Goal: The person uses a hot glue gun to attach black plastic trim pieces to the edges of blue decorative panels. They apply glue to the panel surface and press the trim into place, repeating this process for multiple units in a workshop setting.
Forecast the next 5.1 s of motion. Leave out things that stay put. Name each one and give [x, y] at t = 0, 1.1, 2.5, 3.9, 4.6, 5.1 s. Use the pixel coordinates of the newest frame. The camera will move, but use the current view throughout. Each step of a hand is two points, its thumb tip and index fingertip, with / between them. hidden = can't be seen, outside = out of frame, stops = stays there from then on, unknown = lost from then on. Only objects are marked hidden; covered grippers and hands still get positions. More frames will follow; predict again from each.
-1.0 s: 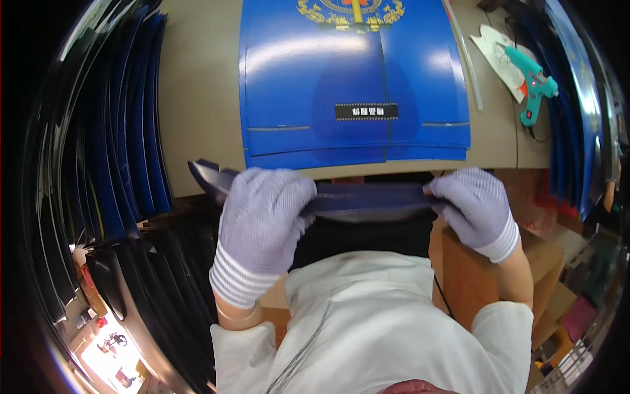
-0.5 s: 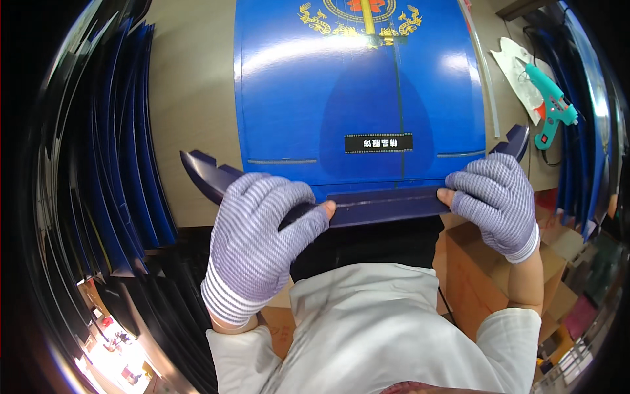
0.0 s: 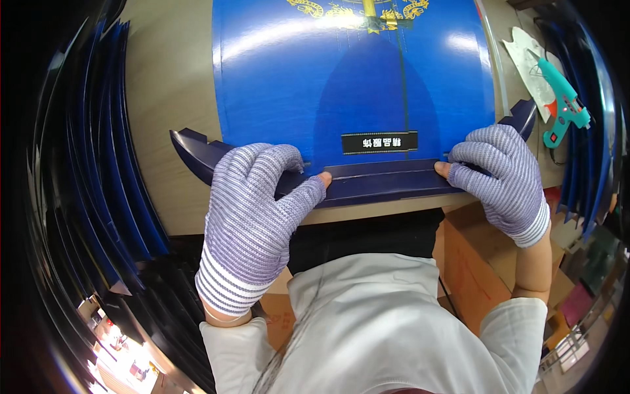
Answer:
dark plastic trim strip: [372, 183] [369, 180] [361, 183] [385, 216] [385, 207] [383, 196]
blue panel with gold emblem: [359, 91] [359, 91] [359, 91] [368, 125] [372, 116] [372, 116]
left hand: [309, 195]/[312, 176] [305, 193]/[305, 170] [308, 197]/[308, 172] [301, 183]/[294, 134] [339, 120]/[327, 100] [347, 85]/[328, 80]
right hand: [456, 179]/[445, 167] [442, 186]/[432, 171] [440, 186]/[428, 181] [466, 167]/[476, 119] [420, 116]/[433, 102] [383, 75]/[408, 77]

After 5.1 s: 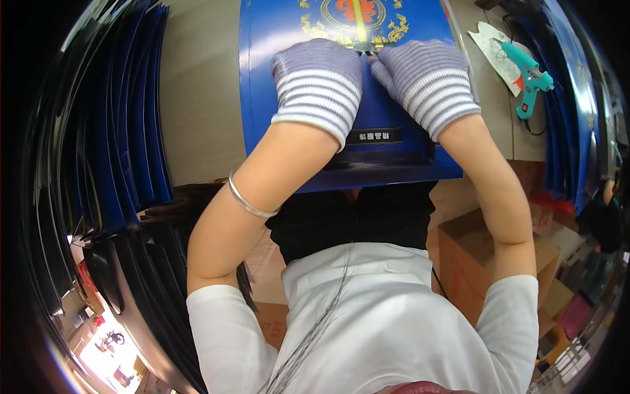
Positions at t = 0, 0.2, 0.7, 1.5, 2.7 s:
dark plastic trim strip: [374, 164] [374, 161] [374, 161] [375, 161] [356, 168]
teal hot glue gun: [530, 76] [530, 76] [530, 76] [530, 76] [404, 128]
left hand: [344, 68]/[329, 66] [346, 68]/[330, 67] [351, 65]/[351, 54] [363, 51]/[359, 35] [289, 110]/[267, 74]
right hand: [372, 60]/[393, 65] [365, 57]/[390, 64] [384, 58]/[380, 49] [367, 46]/[374, 41] [392, 168]/[402, 124]

